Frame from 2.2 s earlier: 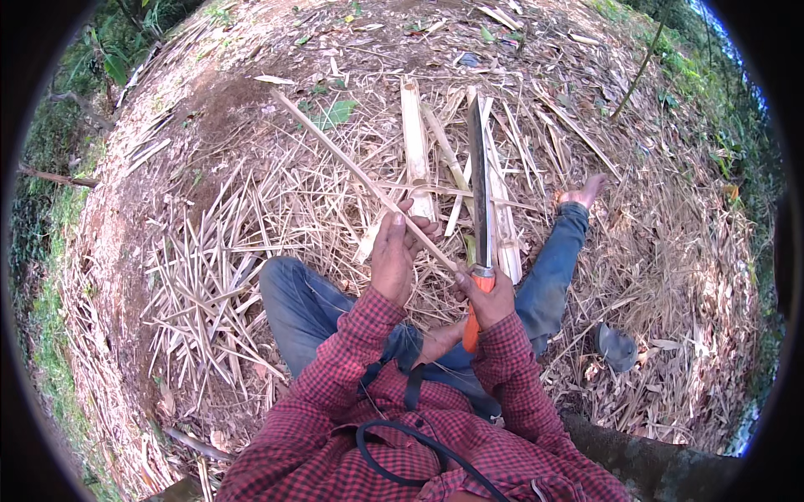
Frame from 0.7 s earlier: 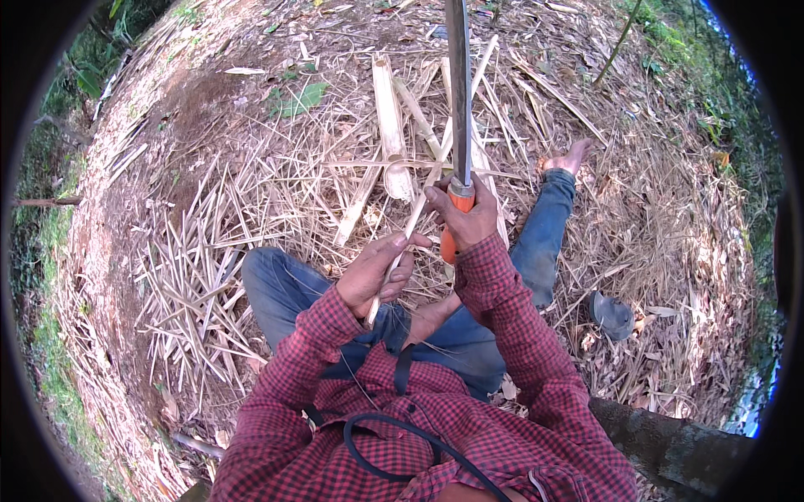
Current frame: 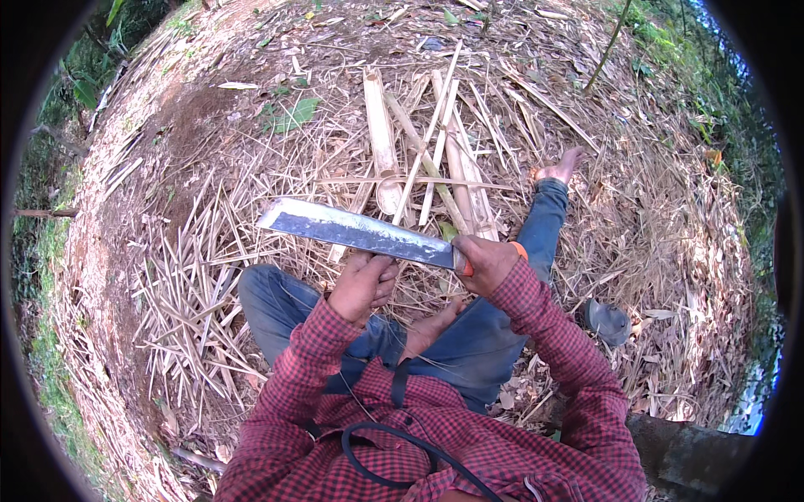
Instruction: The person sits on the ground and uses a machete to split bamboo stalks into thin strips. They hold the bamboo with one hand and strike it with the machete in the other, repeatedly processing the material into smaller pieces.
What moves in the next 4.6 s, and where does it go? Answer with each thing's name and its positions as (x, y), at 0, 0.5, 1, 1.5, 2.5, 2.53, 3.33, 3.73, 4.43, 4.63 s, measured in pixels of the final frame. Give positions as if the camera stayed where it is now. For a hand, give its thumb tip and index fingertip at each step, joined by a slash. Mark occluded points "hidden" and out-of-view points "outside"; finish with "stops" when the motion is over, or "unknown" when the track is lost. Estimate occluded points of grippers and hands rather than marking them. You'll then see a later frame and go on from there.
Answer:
machete with orange handle: (392, 241) (430, 191) (432, 214) (450, 188) (484, 172) (482, 171) (402, 260) (423, 255) (409, 260) (499, 164)
thin pale bamboo strip: (416, 169) (429, 172) (431, 171) (414, 163) (305, 236) (306, 240) (397, 243) (406, 247) (381, 281) (398, 269)
left hand: (389, 253)/(391, 265) (379, 278)/(396, 269) (381, 278)/(386, 293) (368, 281)/(370, 294) (374, 257)/(369, 214) (365, 257)/(358, 222) (370, 297)/(365, 305) (368, 308)/(362, 322) (366, 311)/(367, 334) (356, 339)/(360, 358)
right hand: (463, 274)/(459, 245) (497, 224)/(498, 205) (502, 232)/(502, 208) (503, 233)/(507, 215) (463, 256)/(471, 243) (463, 256)/(471, 242) (472, 282)/(466, 258) (495, 267)/(492, 246) (482, 274)/(481, 254) (528, 229)/(536, 212)

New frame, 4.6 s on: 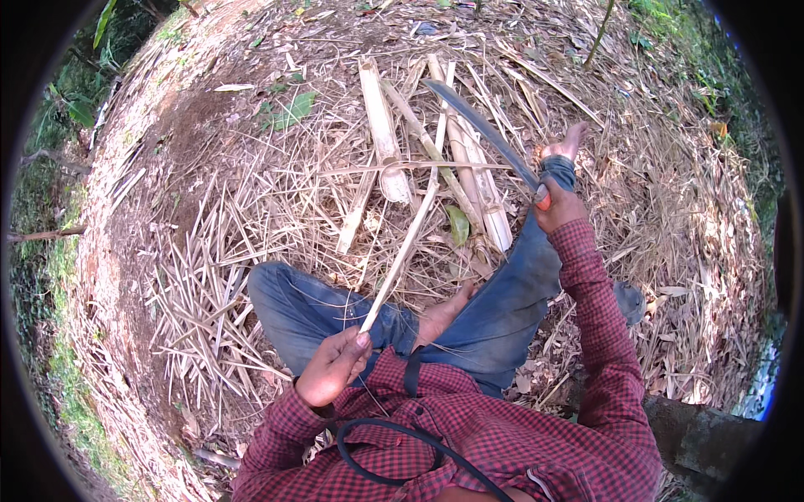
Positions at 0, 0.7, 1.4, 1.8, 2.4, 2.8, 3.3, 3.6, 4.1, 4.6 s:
machete with orange handle: (500, 144) (397, 269) (455, 198) (474, 187) (451, 167) (442, 170) (469, 157) (502, 159) (511, 159) (415, 251)
thin pale bamboo strip: (402, 257) (392, 245) (408, 243) (289, 148) (370, 207) (375, 254) (416, 225) (431, 238) (448, 246) (441, 205)
left hand: (363, 331)/(369, 350) (386, 291)/(390, 303) (377, 314)/(384, 289) (273, 136)/(295, 112) (353, 217)/(352, 196) (370, 263)/(368, 258) (399, 256)/(399, 250) (412, 273)/(411, 253) (405, 314)/(424, 321) (408, 273)/(422, 283)
right hand: (534, 209)/(541, 191) (474, 288)/(471, 265) (523, 236)/(527, 212) (455, 246)/(455, 234) (479, 243)/(493, 223) (495, 233)/(502, 209) (460, 249)/(475, 233) (457, 206)/(471, 200) (476, 192)/(489, 187) (484, 288)/(481, 259)

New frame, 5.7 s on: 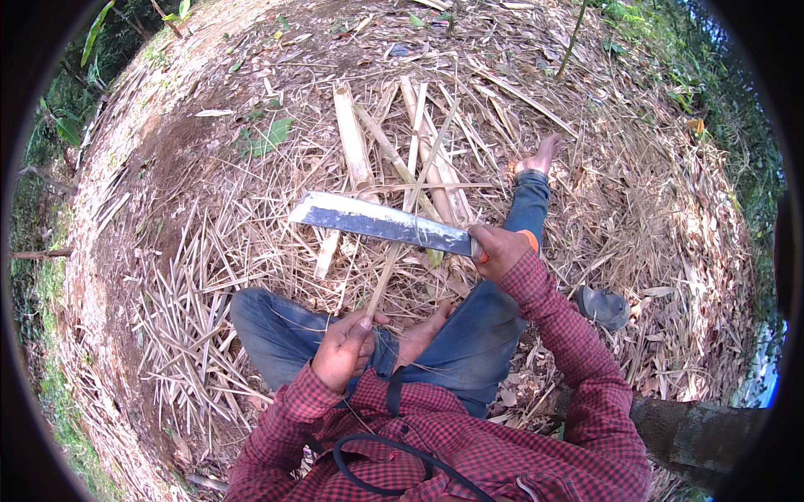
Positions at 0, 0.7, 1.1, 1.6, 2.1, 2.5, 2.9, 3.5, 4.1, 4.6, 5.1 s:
machete with orange handle: (412, 228) (509, 137) (408, 231) (409, 189) (479, 151) (505, 236) (507, 255) (499, 255) (471, 237) (303, 252) (304, 257)
thin pale bamboo strip: (411, 205) (419, 239) (382, 200) (370, 212) (274, 209) hidden hidden hidden hidden hidden hidden
thin brownish bamboo strip: (392, 187) (392, 187) (392, 187) (392, 187) (392, 187) (392, 187) (392, 187) (387, 191) (239, 254) (262, 270) (278, 268)
left hand: (368, 320)/(385, 323) (344, 375)/(362, 376) (322, 311)/(320, 308) (315, 333)/(314, 328) (260, 353)/(268, 350) (203, 365)/(184, 356) (306, 195)/(310, 200) (315, 169)/(320, 171) (112, 261)/(147, 252) (147, 278)/(178, 251) (136, 277)/(159, 267)
right hand: (480, 251)/(477, 229) (520, 196)/(530, 177) (471, 267)/(469, 242) (473, 232)/(471, 208) (502, 210)/(511, 191) (501, 275)/(504, 267) (501, 288)/(501, 282) (496, 286)/(497, 280) (468, 292)/(474, 281) (360, 330)/(362, 302) (353, 322)/(354, 296)

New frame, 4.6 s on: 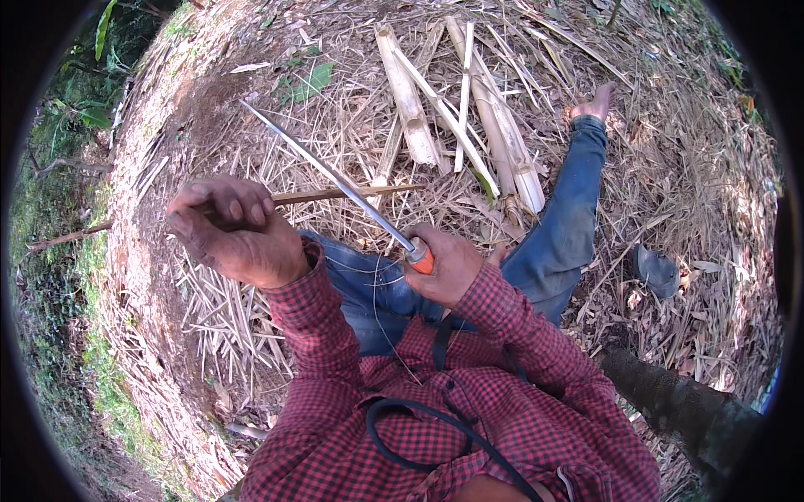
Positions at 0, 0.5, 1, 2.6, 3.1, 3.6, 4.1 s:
machete with orange handle: (349, 191) (350, 196) (346, 201) (409, 213) (409, 213) (409, 213) (448, 211)
thin brownish bamboo strip: (295, 197) (327, 190) (332, 185) (258, 217) (269, 215) (272, 211) (266, 190)
left hand: (170, 223)/(204, 191) (163, 227)/(189, 214) (167, 232)/(195, 219) (174, 236)/(199, 221) (173, 228)/(199, 215) (175, 228)/(201, 213) (150, 220)/(185, 195)
right hand: (410, 272)/(412, 242) (403, 263)/(404, 236) (416, 260)/(420, 236) (604, 265)/(605, 188) (675, 222)/(686, 147) (728, 293)/(757, 206) (465, 245)/(466, 243)

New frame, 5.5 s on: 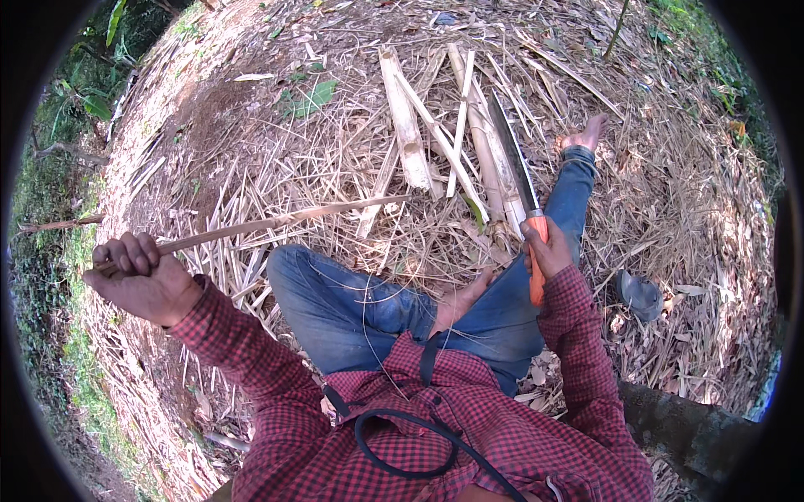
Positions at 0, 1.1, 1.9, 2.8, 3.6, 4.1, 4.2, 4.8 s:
machete with orange handle: (528, 195) (417, 245) (417, 245) (417, 245) (414, 236) (417, 232) (395, 226) (345, 218)
thin brownish bamboo strip: (251, 226) (272, 207) (273, 214) (283, 213) (267, 220) (271, 217) (270, 213) (293, 207)
left hand: (85, 277)/(109, 260) (171, 210)/(190, 200) (168, 233)/(193, 218) (170, 230)/(192, 216) (171, 238)/(189, 222) (176, 237)/(200, 219) (181, 236)/(207, 217) (189, 235)/(219, 214)
right hand: (523, 227)/(525, 224) (665, 177)/(677, 87) (538, 85)/(551, 51) (561, 86)/(585, 49) (447, 271)/(453, 236) (442, 277)/(451, 257) (426, 281)/(437, 257) (394, 285)/(407, 260)

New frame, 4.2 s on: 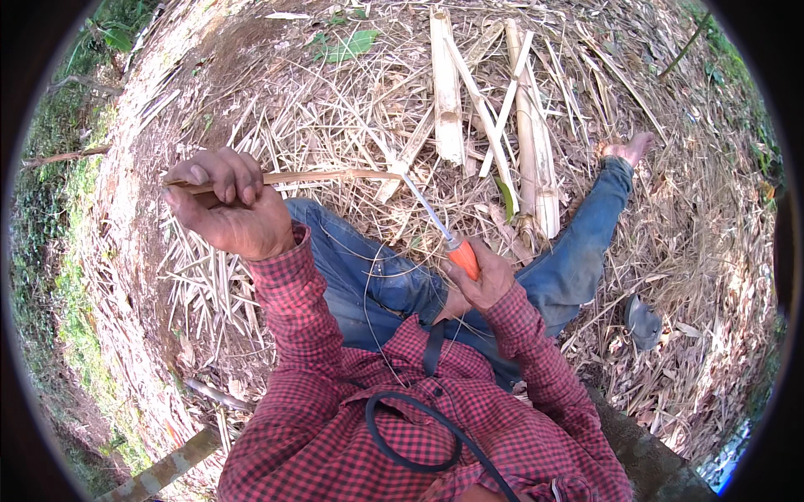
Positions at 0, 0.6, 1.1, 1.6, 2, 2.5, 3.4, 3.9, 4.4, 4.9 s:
machete with orange handle: (427, 207) (370, 188) (415, 196) (437, 216) (452, 218) (466, 219) (428, 193) (468, 163) (515, 159) (530, 143)
thin brownish bamboo strip: (284, 177) (315, 173) (320, 172) (313, 163) (308, 131) (311, 134) (247, 142) (363, 128) (387, 192) (461, 147)
left hand: (168, 199)/(203, 176) (176, 201)/(218, 174) (179, 190)/(219, 165) (169, 149)/(216, 136) (176, 93)/(206, 76) (353, 165)/(325, 145) (254, 121)/(285, 128) (337, 105)/(362, 111) (340, 170)/(325, 146) (395, 230)/(404, 232)
right hand: (445, 268)/(459, 243) (411, 268)/(427, 241) (435, 256)/(452, 235) (457, 254)/(472, 242) (470, 261)/(485, 251) (468, 259)/(482, 256) (454, 261)/(472, 243) (456, 244)/(477, 223) (518, 236)/(535, 216) (538, 236)/(556, 213)

